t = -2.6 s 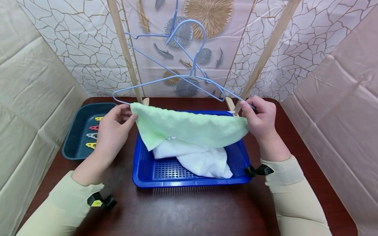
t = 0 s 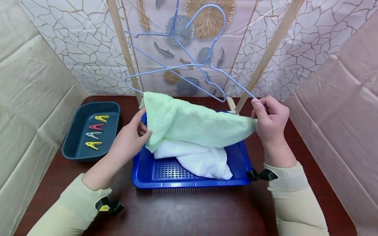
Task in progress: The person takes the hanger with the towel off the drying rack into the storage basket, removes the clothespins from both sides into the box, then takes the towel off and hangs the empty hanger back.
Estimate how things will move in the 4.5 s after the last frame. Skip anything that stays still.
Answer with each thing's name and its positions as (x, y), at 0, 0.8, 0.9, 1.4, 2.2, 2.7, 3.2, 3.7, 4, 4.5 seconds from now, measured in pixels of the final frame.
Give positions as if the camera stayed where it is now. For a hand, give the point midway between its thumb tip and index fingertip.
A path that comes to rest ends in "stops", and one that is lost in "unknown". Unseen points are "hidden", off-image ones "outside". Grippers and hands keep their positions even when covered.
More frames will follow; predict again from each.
light blue wire hanger: (204, 67) (206, 66) (206, 66) (205, 68) (201, 72) (200, 73) (202, 73) (201, 74) (203, 75) (208, 72)
light green towel: (194, 123) (193, 124) (193, 123) (191, 124) (189, 126) stops
left hand: (153, 119) (156, 128) (156, 128) (156, 130) (145, 106) (145, 108) (147, 114) (148, 119) (148, 122) (149, 127)
right hand: (258, 105) (258, 106) (258, 106) (256, 108) (255, 110) (254, 109) (256, 109) (254, 111) stops

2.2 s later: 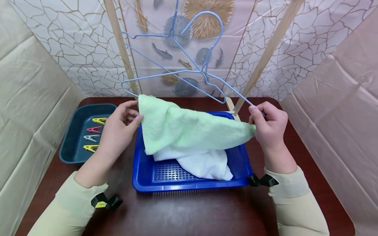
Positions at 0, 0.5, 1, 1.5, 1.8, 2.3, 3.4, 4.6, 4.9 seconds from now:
light blue wire hanger: (201, 73) (199, 74) (202, 75) (201, 76) (203, 76) (207, 73) (208, 72) (194, 79) (193, 79)
light green towel: (189, 128) (188, 129) (188, 130) (187, 131) (188, 131) (188, 130) (194, 132) (194, 137) (194, 136)
left hand: (144, 108) (144, 110) (146, 116) (147, 122) (148, 124) (149, 130) (151, 136) (162, 118) (163, 118)
right hand: (255, 111) (254, 111) (256, 111) (255, 113) (255, 113) (257, 114) (256, 114) (249, 116) (248, 115)

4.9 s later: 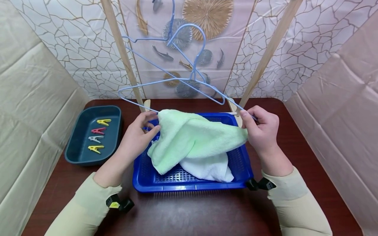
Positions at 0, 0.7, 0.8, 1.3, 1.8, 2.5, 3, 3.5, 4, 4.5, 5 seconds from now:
light blue wire hanger: (191, 81) (193, 81) (193, 81) (198, 80) (200, 78) (203, 77) (204, 77) (206, 76) stops
light green towel: (192, 138) (193, 138) (192, 139) (193, 139) (194, 138) (193, 138) (193, 139) (194, 139) (196, 142) (192, 153) (192, 153)
left hand: (163, 119) (160, 121) (159, 122) (154, 124) (152, 126) (154, 130) (155, 133) (158, 139) (160, 141) (162, 138) (159, 130)
right hand: (246, 116) (246, 116) (247, 116) (250, 117) (252, 116) (252, 115) (253, 115) (256, 114) (257, 114) (256, 114) (259, 111)

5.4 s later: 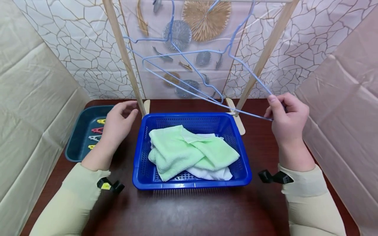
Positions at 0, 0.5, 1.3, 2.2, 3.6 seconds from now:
light blue wire hanger: (224, 55) (268, 28) (263, 41) (242, 32) (228, 42)
left hand: (142, 105) (134, 90) (136, 82) (136, 78) (139, 90)
right hand: (274, 101) (305, 91) (304, 96) (282, 77) (271, 83)

